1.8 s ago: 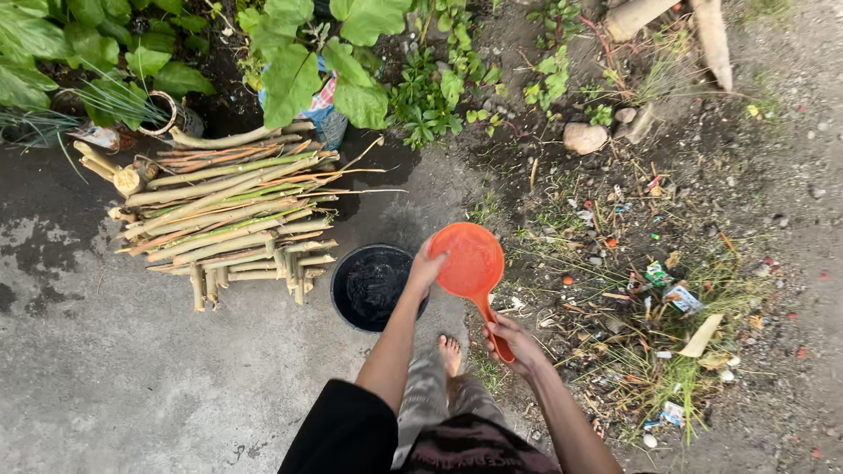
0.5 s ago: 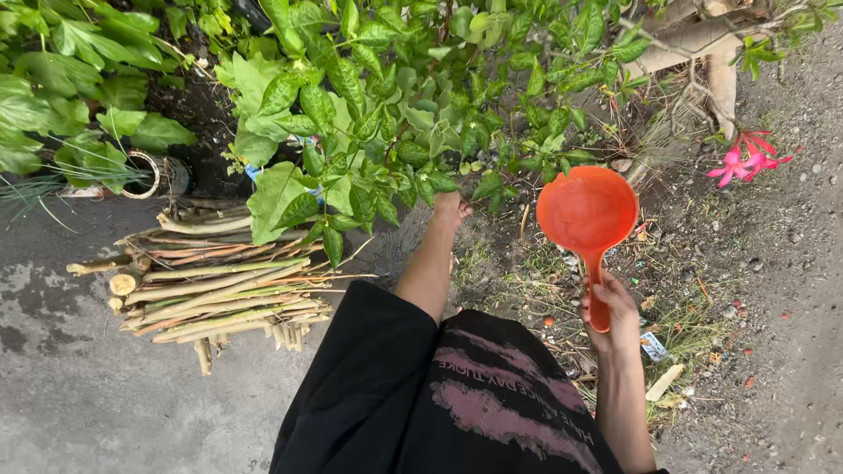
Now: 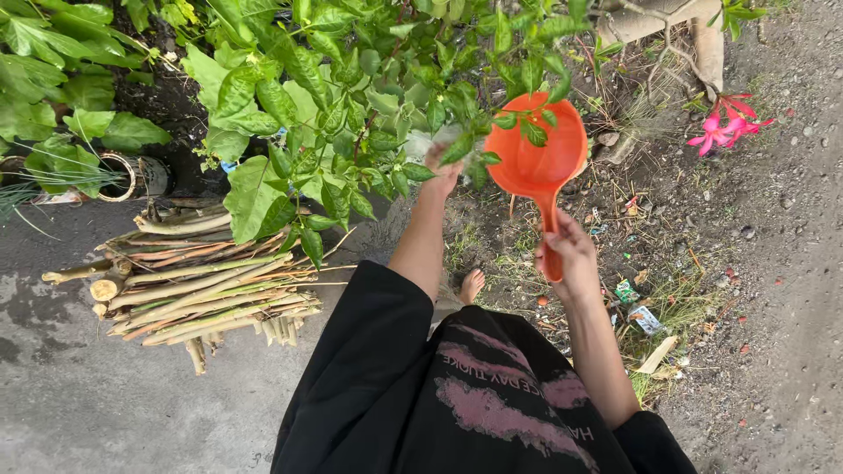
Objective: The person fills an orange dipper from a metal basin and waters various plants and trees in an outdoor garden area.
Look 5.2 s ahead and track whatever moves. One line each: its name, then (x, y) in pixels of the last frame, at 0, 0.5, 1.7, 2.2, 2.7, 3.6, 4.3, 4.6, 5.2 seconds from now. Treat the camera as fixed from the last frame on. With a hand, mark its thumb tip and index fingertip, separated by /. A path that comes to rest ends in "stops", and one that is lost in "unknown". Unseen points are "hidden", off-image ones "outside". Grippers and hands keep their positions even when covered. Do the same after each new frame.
orange plastic dipper: (536, 149) (621, 201) (399, 363) (359, 337) (385, 344) (582, 129) (602, 186) (605, 164) (717, 177)
left hand: (454, 143)/(455, 137) (474, 151)/(481, 159) (374, 379)/(375, 369) (373, 369)/(370, 364) (365, 372)/(366, 365) (502, 99)/(502, 95) (509, 130)/(506, 137) (547, 118)/(549, 125) (588, 124)/(586, 129)
right hand: (549, 235)/(548, 211) (632, 247)/(627, 237) (429, 362)/(415, 353) (381, 339)/(366, 327) (420, 346)/(413, 343) (590, 190)/(577, 177) (603, 240)/(593, 225) (599, 224)/(597, 203) (732, 229)/(716, 214)

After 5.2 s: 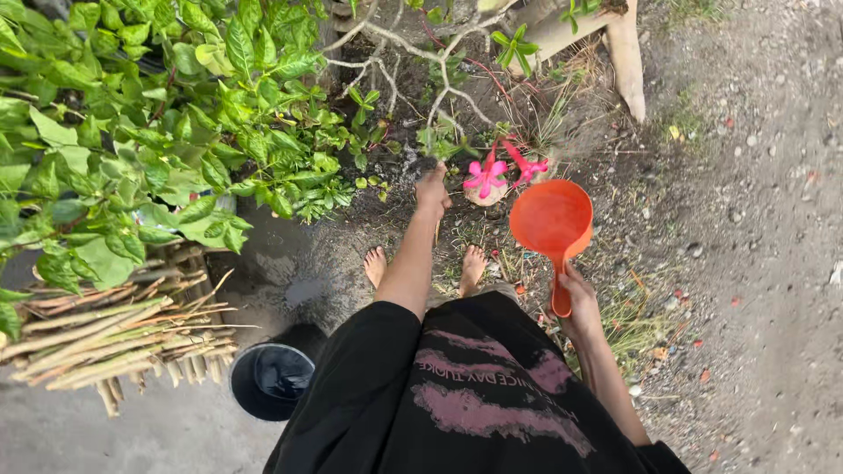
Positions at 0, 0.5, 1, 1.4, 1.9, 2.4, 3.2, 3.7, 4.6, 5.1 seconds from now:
orange plastic dipper: (552, 221) (606, 115) (610, 208) (593, 160) (533, 181) (302, 355) (289, 379) (352, 319) (416, 188) (528, 216)
left hand: (443, 165)/(444, 169) (521, 98)/(520, 101) (480, 156)/(478, 155) (506, 142)/(504, 136) (387, 214)/(381, 209) (298, 392)/(300, 384) (277, 417)/(277, 413) (305, 324)/(300, 330) (340, 156)/(344, 161) (455, 171)/(457, 185)
right hand: (563, 277)/(559, 258) (593, 202)/(608, 166) (634, 267)/(620, 250) (574, 232)/(597, 209) (541, 230)/(537, 211) (348, 357)/(327, 343) (323, 378)/(319, 371) (404, 376)/(396, 350) (425, 278)/(428, 248) (511, 277)/(516, 254)

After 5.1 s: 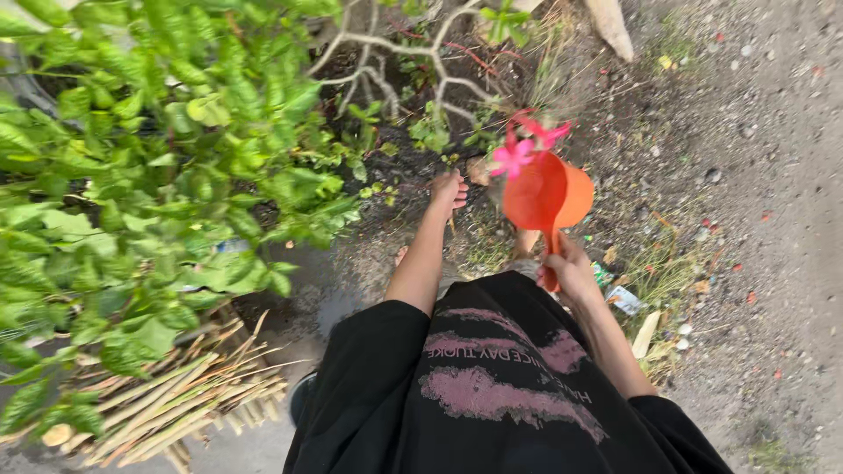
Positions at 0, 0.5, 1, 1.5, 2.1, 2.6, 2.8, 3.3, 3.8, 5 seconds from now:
orange plastic dipper: (547, 194) (704, 107) (741, 81) (752, 22) outside (545, 145) (463, 267) (388, 418) (321, 398) (368, 384)
left hand: (459, 165)/(464, 178) (532, 98)/(528, 101) (595, 85)/(603, 100) (574, 33)/(578, 41) outside (471, 222)/(463, 220) (447, 325)/(440, 317) (402, 438)/(398, 433) (346, 415)/(348, 419) (367, 415)/(347, 406)
right hand: (545, 258)/(544, 233) (738, 193)/(715, 164) (725, 163)/(734, 130) (789, 88)/(762, 74) (696, 6)/outside (567, 153)/(567, 155) (512, 255)/(507, 258) (426, 391)/(409, 388) (335, 385)/(319, 384) (430, 370)/(413, 362)

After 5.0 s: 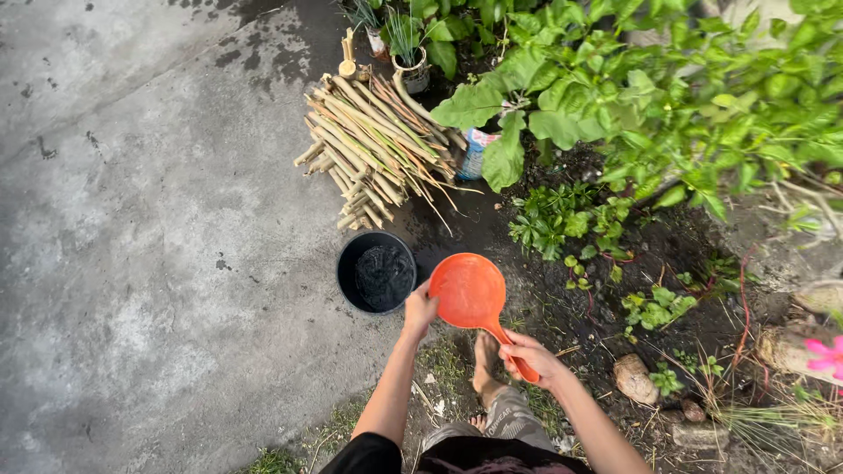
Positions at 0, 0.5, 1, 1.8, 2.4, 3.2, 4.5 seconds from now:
orange plastic dipper: (468, 292) (652, 398) outside outside outside outside outside
left hand: (435, 298)/(438, 278) (611, 379)/(623, 362) outside outside outside outside outside
right hand: (504, 349)/(494, 333) (671, 473)/(657, 456) outside outside outside outside outside

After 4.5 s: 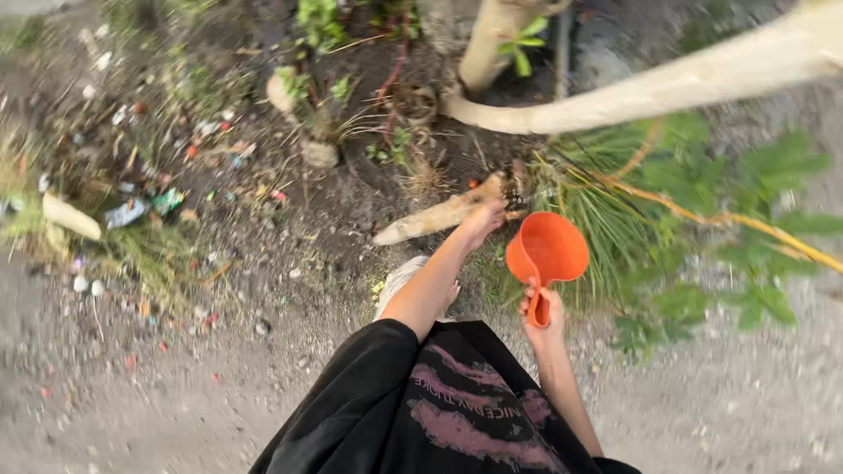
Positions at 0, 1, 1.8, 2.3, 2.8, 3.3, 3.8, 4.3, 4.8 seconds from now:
orange plastic dipper: (547, 250) (81, 101) outside outside outside outside outside (173, 51) (284, 110)
left hand: (510, 198)/(508, 192) (74, 131)/(60, 121) outside outside outside outside outside (255, 40)/(243, 41) (348, 77)/(344, 79)
right hand: (543, 285)/(532, 276) (121, 135)/(120, 130) outside outside outside outside outside (101, 49)/(145, 61) (211, 134)/(248, 132)

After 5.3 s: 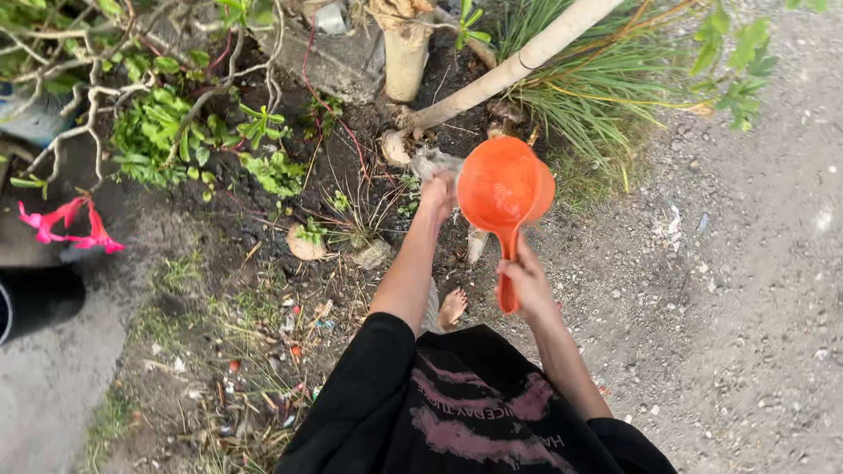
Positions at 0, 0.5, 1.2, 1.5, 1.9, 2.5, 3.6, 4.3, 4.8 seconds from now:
orange plastic dipper: (504, 187) (512, 150) outside (398, 104) (291, 253) (116, 362) (3, 287) outside outside
left hand: (454, 168)/(453, 172) (441, 133)/(440, 151) (376, 69)/(382, 79) (347, 153)/(356, 157) (302, 274)/(295, 263) (133, 390)/(130, 381) outside outside outside
right hand: (504, 270)/(518, 232) (520, 211)/(521, 186) (471, 116)/(499, 57) (422, 180)/(418, 144) (350, 275)/(333, 260) (166, 373)/(163, 367) (26, 291)/(13, 277) outside outside

